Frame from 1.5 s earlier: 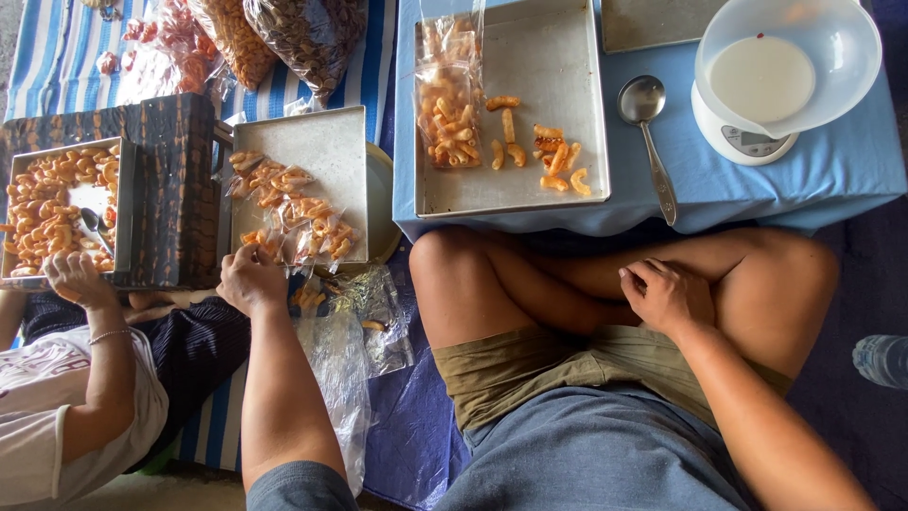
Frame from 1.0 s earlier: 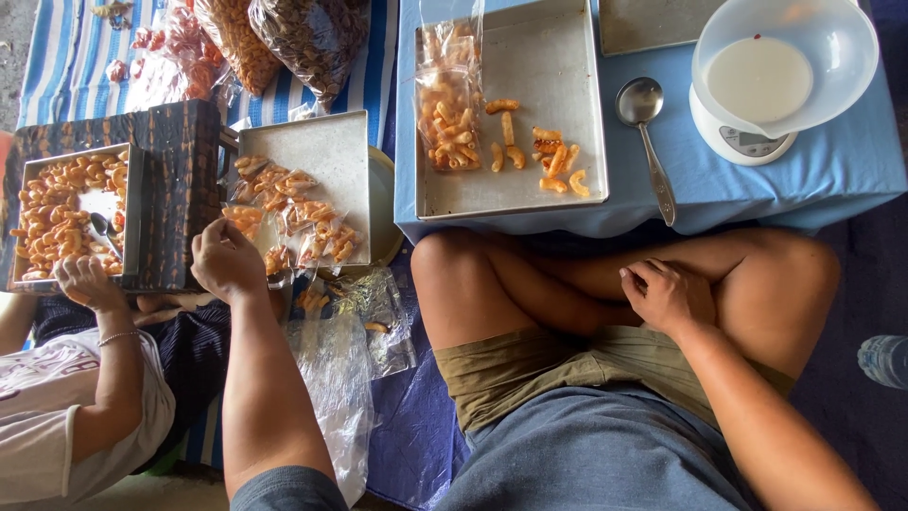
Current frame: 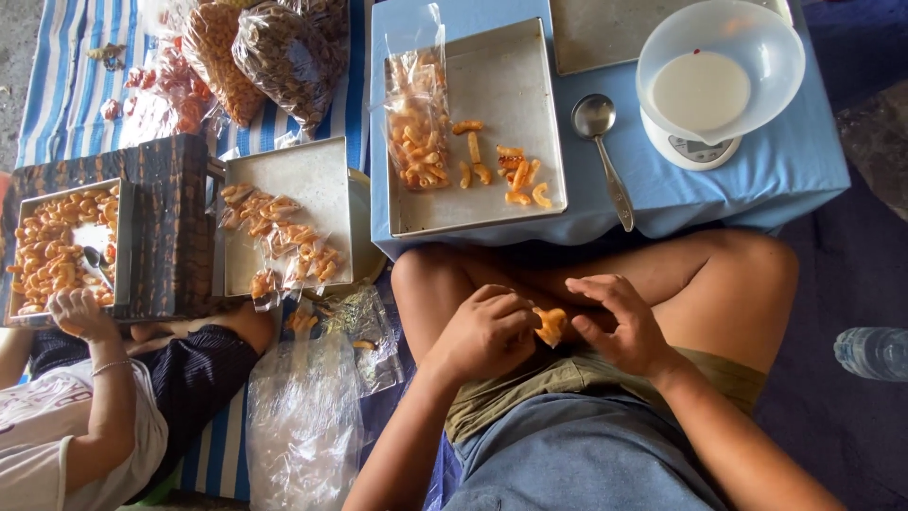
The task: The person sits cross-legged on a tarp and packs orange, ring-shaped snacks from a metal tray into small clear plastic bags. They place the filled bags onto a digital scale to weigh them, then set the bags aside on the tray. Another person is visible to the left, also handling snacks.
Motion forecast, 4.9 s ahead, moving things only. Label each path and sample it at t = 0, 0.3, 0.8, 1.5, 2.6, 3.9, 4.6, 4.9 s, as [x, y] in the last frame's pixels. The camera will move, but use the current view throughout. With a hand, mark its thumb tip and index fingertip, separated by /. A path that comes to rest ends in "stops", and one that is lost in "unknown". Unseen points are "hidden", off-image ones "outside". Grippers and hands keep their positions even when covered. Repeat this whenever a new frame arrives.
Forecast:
small clear bag of orange snacks: [550, 325] [568, 322] [576, 337] [583, 329] [554, 330] [727, 48] stops
left hand: [538, 331]/[526, 330] [560, 337]/[546, 340] [565, 342]/[570, 343] [587, 347]/[589, 308] [564, 346]/[565, 307] [577, 347]/[575, 311] [584, 343]/[585, 331] [582, 343]/[584, 331]
right hand: [573, 319]/[571, 287] [565, 327]/[560, 309] [575, 334]/[578, 329] [592, 328]/[599, 324] [565, 335]/[563, 327] [819, 24]/outside [593, 308]/[586, 301] [586, 312]/[580, 303]

